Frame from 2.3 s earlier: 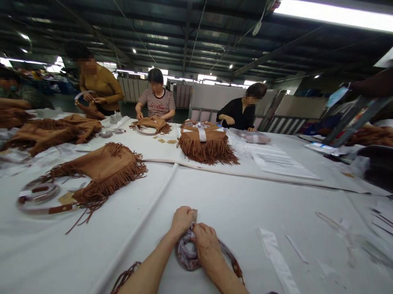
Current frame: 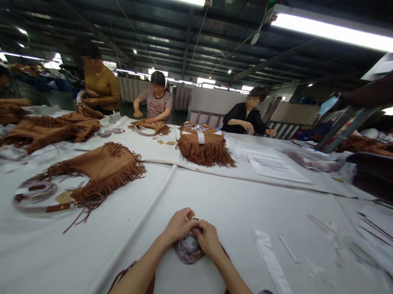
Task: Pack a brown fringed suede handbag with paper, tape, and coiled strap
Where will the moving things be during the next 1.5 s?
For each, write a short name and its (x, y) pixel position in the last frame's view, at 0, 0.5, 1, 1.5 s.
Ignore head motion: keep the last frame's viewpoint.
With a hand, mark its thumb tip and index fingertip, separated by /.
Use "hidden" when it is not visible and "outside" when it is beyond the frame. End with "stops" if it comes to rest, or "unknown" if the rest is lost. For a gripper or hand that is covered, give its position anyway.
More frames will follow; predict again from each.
left hand: (194, 222)/(194, 220) (189, 232)/(192, 231) (188, 232)/(193, 232) (190, 233)/(190, 230)

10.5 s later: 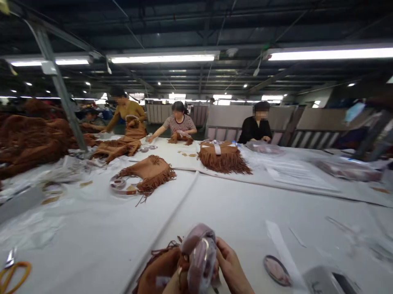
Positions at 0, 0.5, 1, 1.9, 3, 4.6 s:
brown fringed suede handbag: (165, 271) (195, 292) outside outside (203, 271) (203, 268)
coiled wrapped strap: (200, 255) (207, 220) stops
right hand: (213, 240)/(206, 245) (280, 288)/(274, 284) outside (247, 290)/(248, 282) (239, 243)/(245, 235) outside

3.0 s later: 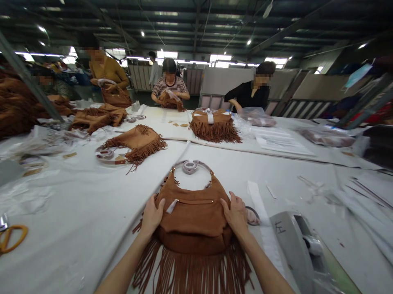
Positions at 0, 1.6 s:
left hand: (161, 199)/(157, 194) (163, 283)/(173, 275)
right hand: (224, 199)/(231, 193) (230, 289)/(217, 269)

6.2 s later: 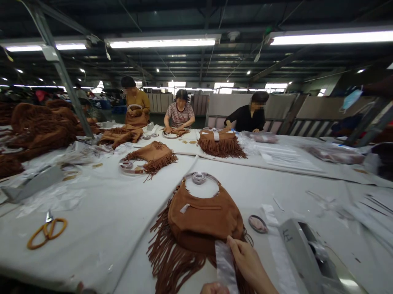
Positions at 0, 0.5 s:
white tissue paper strip: (225, 265) outside
right hand: (228, 235)/(230, 250) (223, 280)/(217, 281)

